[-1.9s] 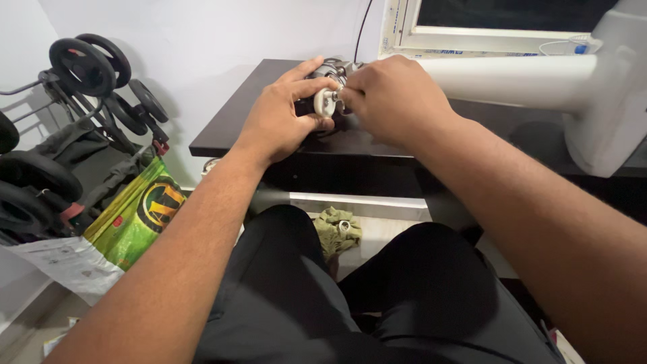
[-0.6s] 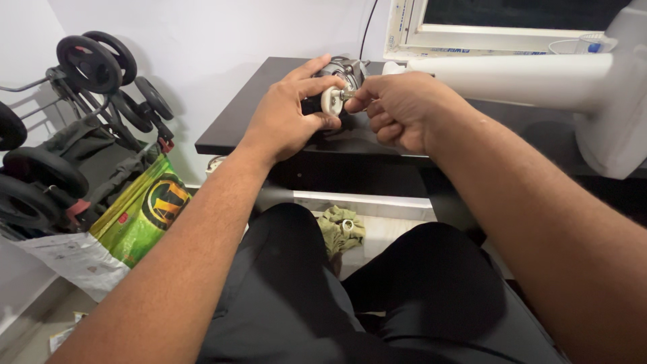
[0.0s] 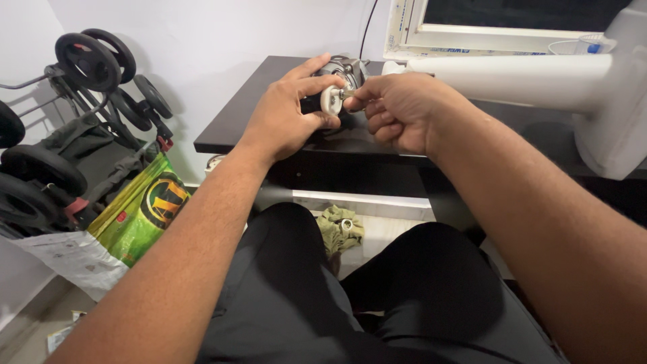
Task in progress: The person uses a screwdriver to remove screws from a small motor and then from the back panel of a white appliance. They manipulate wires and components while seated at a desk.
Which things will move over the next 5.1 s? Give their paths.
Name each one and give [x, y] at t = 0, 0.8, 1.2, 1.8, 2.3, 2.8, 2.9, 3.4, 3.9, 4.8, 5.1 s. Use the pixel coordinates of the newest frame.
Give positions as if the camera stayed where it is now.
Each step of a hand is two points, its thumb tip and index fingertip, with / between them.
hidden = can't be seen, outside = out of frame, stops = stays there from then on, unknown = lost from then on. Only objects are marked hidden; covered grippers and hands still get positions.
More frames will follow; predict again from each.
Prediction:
right hand: [359, 94]/[355, 106] [359, 92]/[354, 104] [358, 95]/[357, 104] [359, 96]/[357, 105] [357, 94]/[355, 105] [359, 94]/[354, 106] [360, 94]/[355, 107] [349, 89]/[343, 98] [346, 89]/[343, 97] [353, 92]/[350, 101] [354, 100]/[349, 108]

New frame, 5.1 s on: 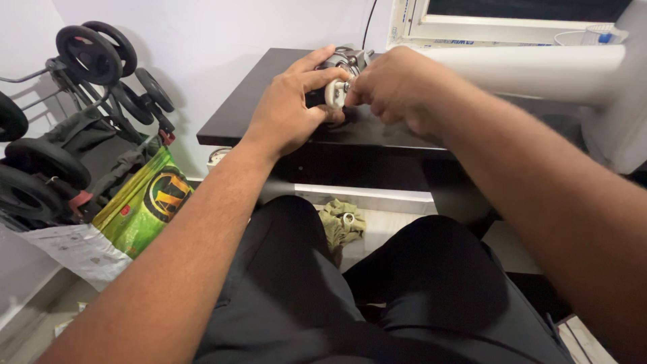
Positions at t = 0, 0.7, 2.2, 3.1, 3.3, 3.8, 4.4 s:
thin blue screwdriver: hidden [367, 92] [367, 87] [363, 86] [363, 86] [381, 85] [362, 89]
right hand: [359, 95]/[354, 103] [363, 74]/[363, 94] [374, 74]/[382, 95] [370, 83]/[377, 92] [366, 86]/[375, 96] [367, 87]/[374, 89] [370, 90]/[363, 102]

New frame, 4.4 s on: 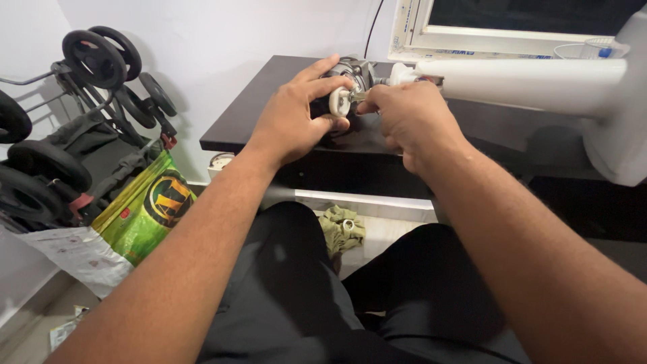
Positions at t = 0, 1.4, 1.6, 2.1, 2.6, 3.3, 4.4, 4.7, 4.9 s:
thin blue screwdriver: [364, 97] [381, 98] [382, 98] [384, 97] [382, 95] [364, 97] [367, 101] [400, 98] [388, 123]
left hand: [347, 129]/[352, 83] [348, 105]/[353, 87] stops
right hand: [372, 98]/[365, 109] [363, 89]/[369, 95] [373, 86]/[366, 106] [363, 93]/[367, 94] [364, 93]/[371, 96] [368, 92]/[363, 116] [373, 93]/[368, 112] [383, 88]/[390, 96] [376, 126]/[378, 120]

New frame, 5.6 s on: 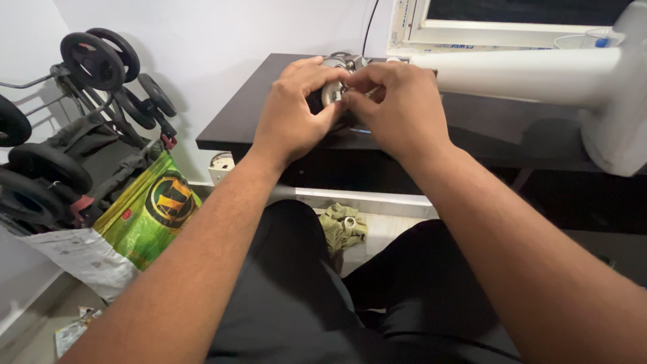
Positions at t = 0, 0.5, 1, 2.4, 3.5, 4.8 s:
white table fan body with exposed motor: [514, 75] [516, 76] [516, 74] [515, 75] [515, 76] [525, 82]
left hand: [341, 105]/[346, 75] [339, 105]/[344, 68] [337, 98]/[345, 70] [336, 97]/[341, 70] [336, 102]/[343, 77] [336, 118]/[352, 82]
right hand: [345, 97]/[350, 81] [346, 90]/[354, 89] [350, 92]/[349, 82] [346, 93]/[357, 83] [627, 39]/[630, 28] outside

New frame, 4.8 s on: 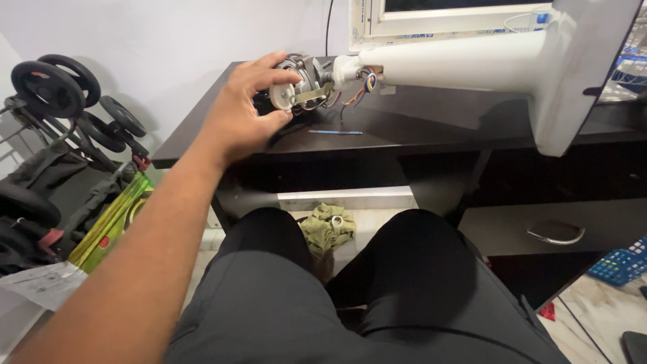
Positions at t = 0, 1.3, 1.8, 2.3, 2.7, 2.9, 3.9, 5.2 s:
white table fan body with exposed motor: [455, 63] [420, 44] [416, 54] [410, 43] [420, 44] [438, 53] [433, 55] [439, 48]
thin blue screwdriver: [336, 132] [336, 132] [336, 132] [336, 132] [332, 137] [330, 136] [339, 88] hidden
left hand: [286, 118]/[295, 81] [288, 112]/[292, 74] [285, 101]/[286, 78] [274, 83]/[244, 61] [274, 85]/[253, 66] [282, 91]/[261, 70] [274, 72]/[266, 78] [268, 68]/[265, 75]
right hand: [570, 67]/[591, 53] [505, 58]/[520, 59] [312, 108]/[306, 74] [317, 111]/[327, 108] [342, 138]/[344, 131] [332, 133]/[340, 131] [328, 93]/[330, 103] [304, 69]/[297, 80]

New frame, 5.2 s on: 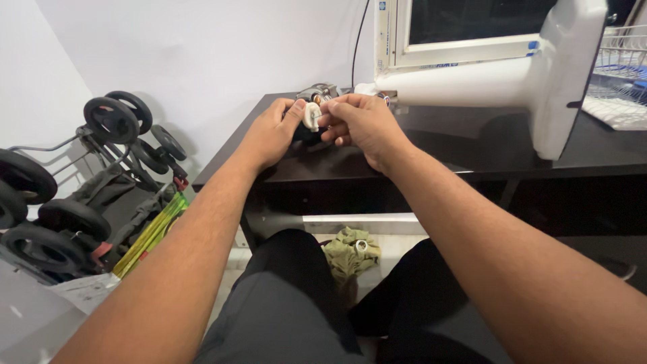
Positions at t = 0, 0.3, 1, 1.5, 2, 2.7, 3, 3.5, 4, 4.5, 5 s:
thin blue screwdriver: hidden hidden hidden [327, 115] [328, 116] [342, 114] [343, 113] [327, 117] [333, 116] [345, 112] [334, 115]
left hand: [300, 103]/[297, 109] [301, 103]/[296, 109] [301, 105]/[298, 116] [303, 104]/[298, 116] [306, 105]/[298, 121] stops
right hand: [332, 104]/[325, 113] [336, 101]/[326, 111] [335, 105]/[325, 114] [334, 108]/[329, 125] [332, 111]/[330, 127] [329, 112]/[330, 126] [328, 113]/[329, 127] [326, 109]/[334, 128] [335, 107]/[338, 127] [328, 112]/[332, 118] [342, 94]/[340, 127]

